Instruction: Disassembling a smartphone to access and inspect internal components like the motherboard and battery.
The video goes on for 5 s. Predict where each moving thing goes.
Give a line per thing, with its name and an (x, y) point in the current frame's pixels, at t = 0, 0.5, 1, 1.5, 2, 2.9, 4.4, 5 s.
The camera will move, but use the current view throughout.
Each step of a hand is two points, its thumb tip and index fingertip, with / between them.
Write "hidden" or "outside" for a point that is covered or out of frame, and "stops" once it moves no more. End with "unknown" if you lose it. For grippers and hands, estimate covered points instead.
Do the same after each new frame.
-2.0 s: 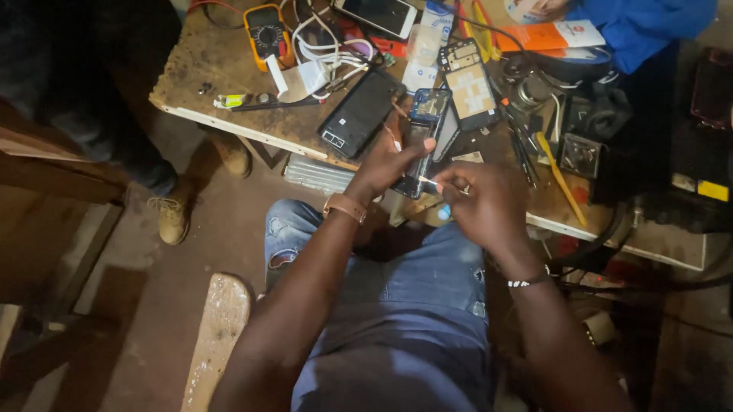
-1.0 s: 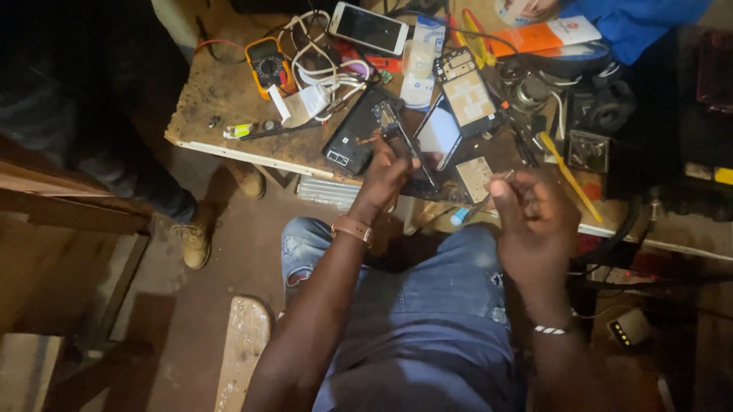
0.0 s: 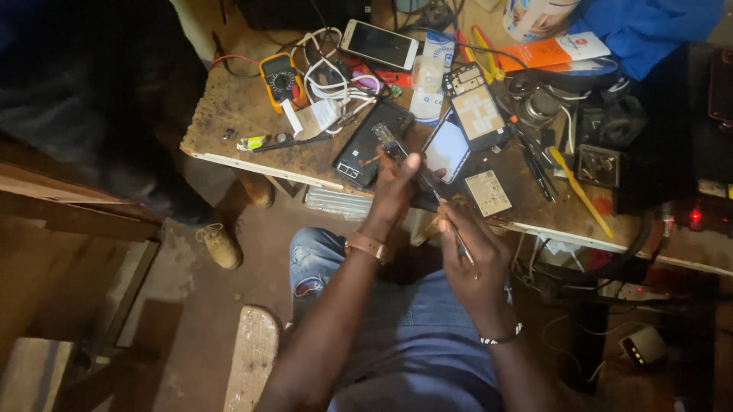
opened dark smartphone chassis: (407, 161) (403, 163) (403, 156) (402, 158) (400, 156) (409, 161) (414, 159) (422, 163)
thin metal pry tool: (459, 240) (456, 237) (445, 229) (449, 228) (446, 226) (461, 195) hidden (439, 162)
left hand: (415, 156)/(388, 144) (418, 150)/(400, 144) (419, 146)/(406, 140) (419, 147)/(416, 145) (412, 143)/(425, 146) (433, 145)/(412, 140) (421, 159)/(412, 141) (436, 165)/(424, 153)
right hand: (445, 220)/(440, 203) (446, 215)/(430, 201) (439, 214)/(423, 203) (435, 205)/(421, 198) (431, 207)/(420, 192) (483, 205)/(471, 192) (470, 207)/(459, 192) (472, 193)/(461, 179)

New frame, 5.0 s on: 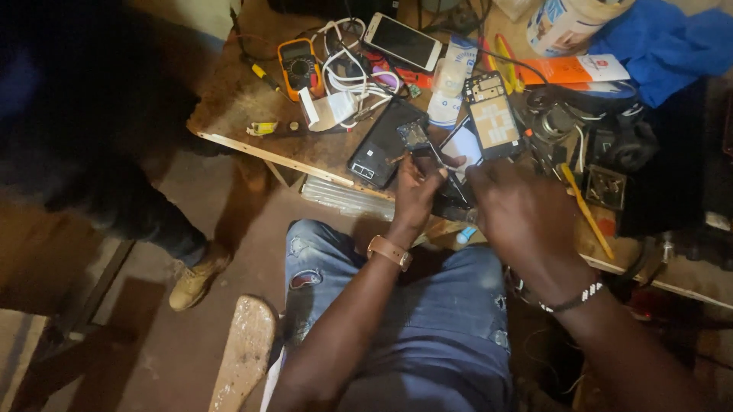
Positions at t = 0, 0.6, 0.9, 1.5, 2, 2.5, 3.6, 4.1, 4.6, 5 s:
thin metal pry tool: (458, 168) (455, 159) (460, 164) (457, 165) (457, 164) (463, 166) hidden (475, 170) (467, 170) (469, 168)
left hand: (452, 170)/(440, 157) (449, 164)/(434, 147) (453, 170)/(443, 150) (453, 168)/(445, 153) (454, 166)/(444, 149) (460, 169)/(449, 150) (445, 157)/(434, 152) (442, 160)/(429, 154) (452, 160)/(441, 160) (461, 156)/(449, 161)
right hand: (488, 203)/(478, 188) (486, 170)/(489, 174) (482, 160)/(488, 176) (477, 160)/(486, 178) (483, 158)/(483, 175) (496, 167)/(498, 173) (500, 182)/(491, 185) (507, 182)/(495, 183) (493, 180)/(493, 181) (504, 170)/(500, 171)

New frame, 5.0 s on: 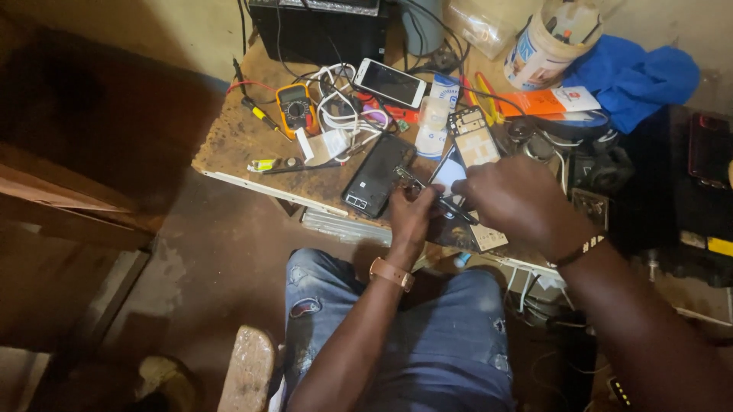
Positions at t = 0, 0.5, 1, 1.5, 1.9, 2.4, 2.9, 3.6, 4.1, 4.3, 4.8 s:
opened dark smartphone chassis: (436, 197) (434, 194) (435, 196) (434, 197) (432, 196) (433, 197) (434, 197) (429, 194) (422, 195) (410, 188) (390, 189)
thin metal pry tool: (454, 196) hidden hidden hidden hidden hidden (464, 199) (482, 186) (506, 206) (514, 213) (514, 213)
left hand: (447, 184)/(437, 189) (441, 181)/(429, 185) (439, 184)/(429, 186) (428, 186)/(419, 185) (433, 186)/(428, 186) (440, 184)/(429, 186) (436, 187)/(432, 187) (416, 183)/(423, 179) (408, 187)/(405, 180) (395, 185)/(386, 176) (382, 188)/(369, 174)
right hand: (486, 196)/(482, 198) (490, 218)/(481, 211) (500, 224)/(502, 215) (496, 208)/(493, 203) (484, 209)/(485, 210) (493, 212)/(490, 207) (488, 198)/(481, 200) (502, 190)/(488, 189) (506, 173)/(509, 177) (495, 70)/(501, 58) (538, 142)/(534, 132)

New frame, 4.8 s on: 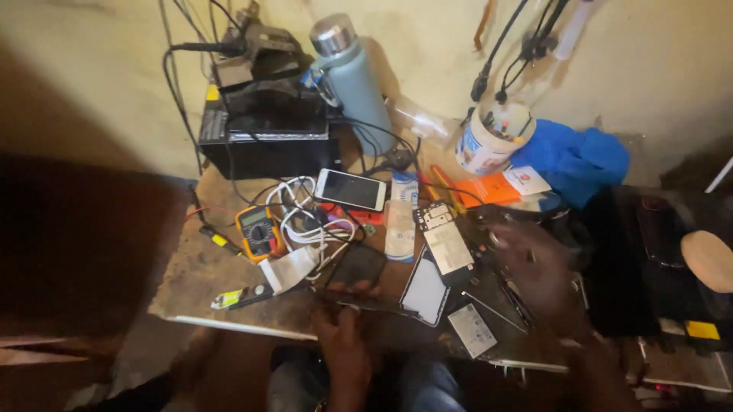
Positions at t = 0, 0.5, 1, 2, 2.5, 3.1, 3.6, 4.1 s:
opened dark smartphone chassis: (364, 303) (337, 350) (334, 343) (322, 325) (352, 314) (375, 296) (390, 291) (404, 308)
clear plastic bottle with black cap: (420, 120) (420, 120) (420, 120) (420, 120) (407, 109) (441, 142) (499, 264) (485, 259)
left hand: (356, 305)/(340, 290) (325, 342)/(318, 326) (323, 340)/(323, 320) (310, 331)/(304, 319) (337, 310)/(327, 300) (351, 282)/(353, 289) (380, 275)/(344, 278) (394, 298)/(400, 305)
right hand: (500, 241)/(494, 231) (485, 299)/(474, 286) (456, 301)/(448, 290) (535, 290)/(524, 273) (427, 141)/(424, 98) (446, 172)/(459, 151) (529, 276)/(512, 243) (524, 273)/(490, 244)

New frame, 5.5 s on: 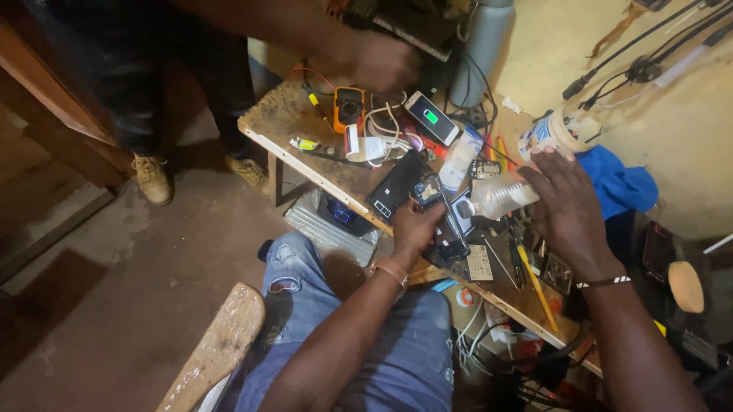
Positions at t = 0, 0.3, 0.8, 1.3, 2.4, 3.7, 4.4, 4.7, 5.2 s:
clear plastic bottle with black cap: (505, 193) (504, 195) (504, 195) (503, 196) (500, 193) (508, 211) (547, 186) (589, 115) (538, 100)
left hand: (444, 205)/(436, 211) (444, 206)/(437, 212) (444, 206)/(436, 217) (444, 205)/(437, 215) (444, 205)/(437, 221) (446, 204)/(433, 209) (437, 212)/(433, 220) (449, 219)/(441, 223) (449, 201)/(448, 191)
right hand: (540, 198)/(521, 170) (539, 195)/(520, 172) (538, 197)/(520, 172) (539, 197)/(518, 172) (538, 193)/(516, 169) (546, 214)/(521, 187) (527, 209)/(556, 177) (552, 137)/(582, 127) (516, 116)/(540, 103)

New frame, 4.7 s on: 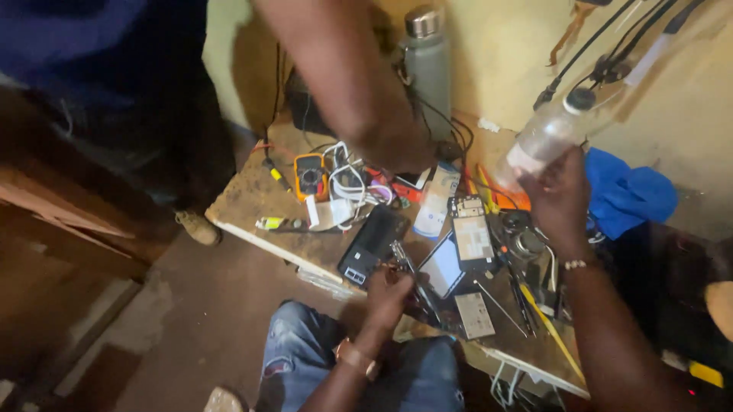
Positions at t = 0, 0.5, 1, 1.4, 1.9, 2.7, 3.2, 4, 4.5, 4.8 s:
opened dark smartphone chassis: (416, 283) (421, 264) (424, 268) (419, 280) (418, 284) (421, 275) (404, 277) stops
clear plastic bottle with black cap: (546, 137) (504, 119) (498, 134) stops
left hand: (424, 274)/(419, 276) (416, 257)/(416, 243) (413, 255)/(421, 261) (414, 272)/(415, 267) (416, 263)/(413, 264) (427, 275)/(408, 253) (404, 271)/(403, 264) (409, 273)/(413, 274) (403, 277)/(398, 268) (404, 279)/(395, 270)
right hand: (513, 168)/(543, 150) (485, 140)/(507, 122) (482, 193)/(476, 196) (452, 307)/(446, 291) (451, 302)/(440, 295) (450, 299)/(440, 291) (437, 303)/(426, 291) (440, 305)/(424, 294) (454, 309)/(457, 281) (493, 313)/(496, 307)

